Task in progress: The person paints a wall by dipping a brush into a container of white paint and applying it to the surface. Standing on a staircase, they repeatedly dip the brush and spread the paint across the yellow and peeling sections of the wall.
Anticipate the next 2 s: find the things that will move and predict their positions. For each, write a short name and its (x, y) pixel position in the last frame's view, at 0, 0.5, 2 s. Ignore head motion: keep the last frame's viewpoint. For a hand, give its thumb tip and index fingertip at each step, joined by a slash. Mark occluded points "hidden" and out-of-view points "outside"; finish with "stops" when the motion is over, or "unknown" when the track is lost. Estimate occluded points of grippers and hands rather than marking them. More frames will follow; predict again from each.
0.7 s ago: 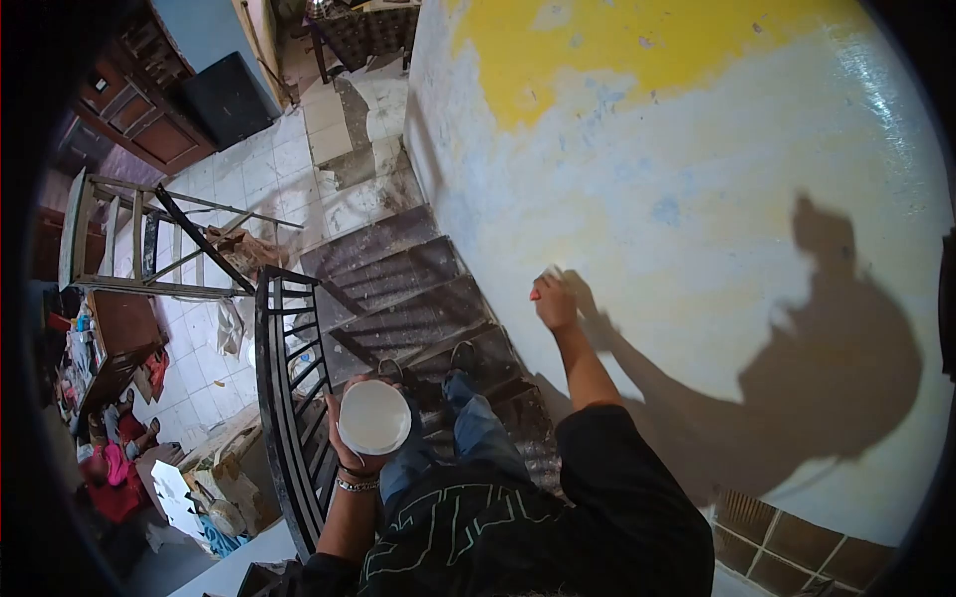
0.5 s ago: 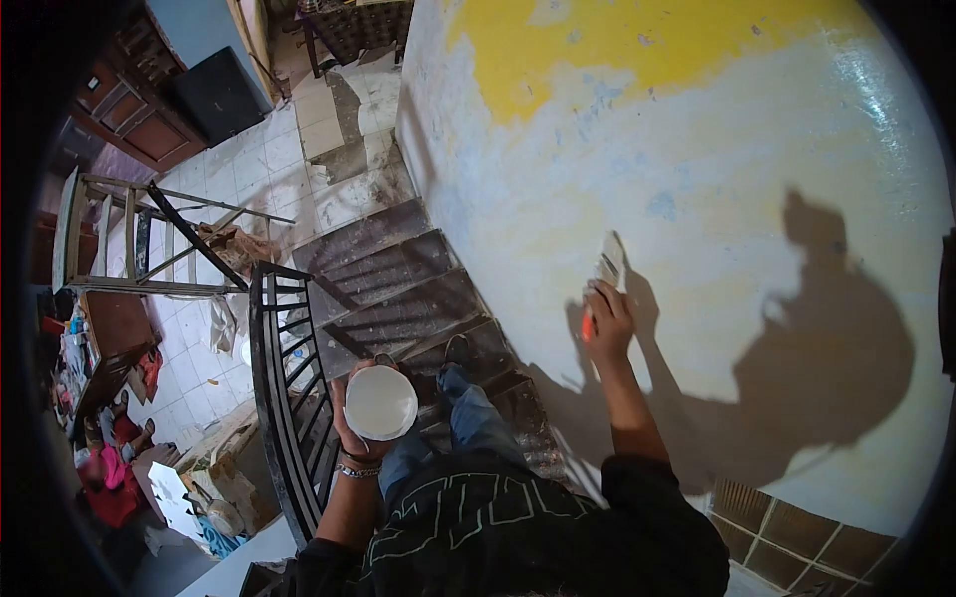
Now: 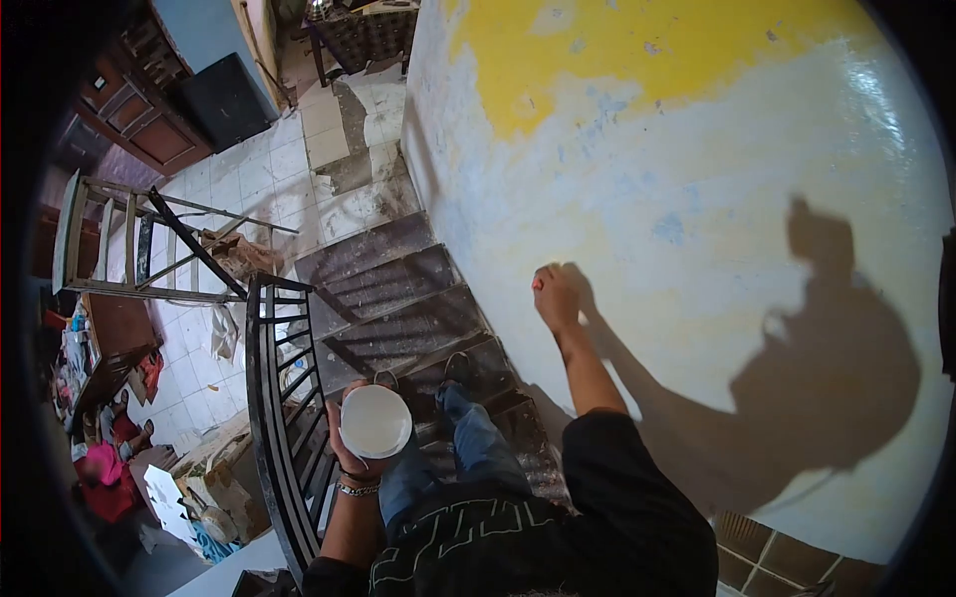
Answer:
small white paint container: (375, 422) (368, 424) (356, 410)
paintbrush with orange handle: (545, 276) (577, 268) (534, 229)
left hand: (326, 402)/(362, 383) (319, 399)/(358, 388) (308, 386)/(344, 375)
right hand: (538, 283)/(537, 284) (575, 268)/(571, 260) (532, 229)/(531, 229)

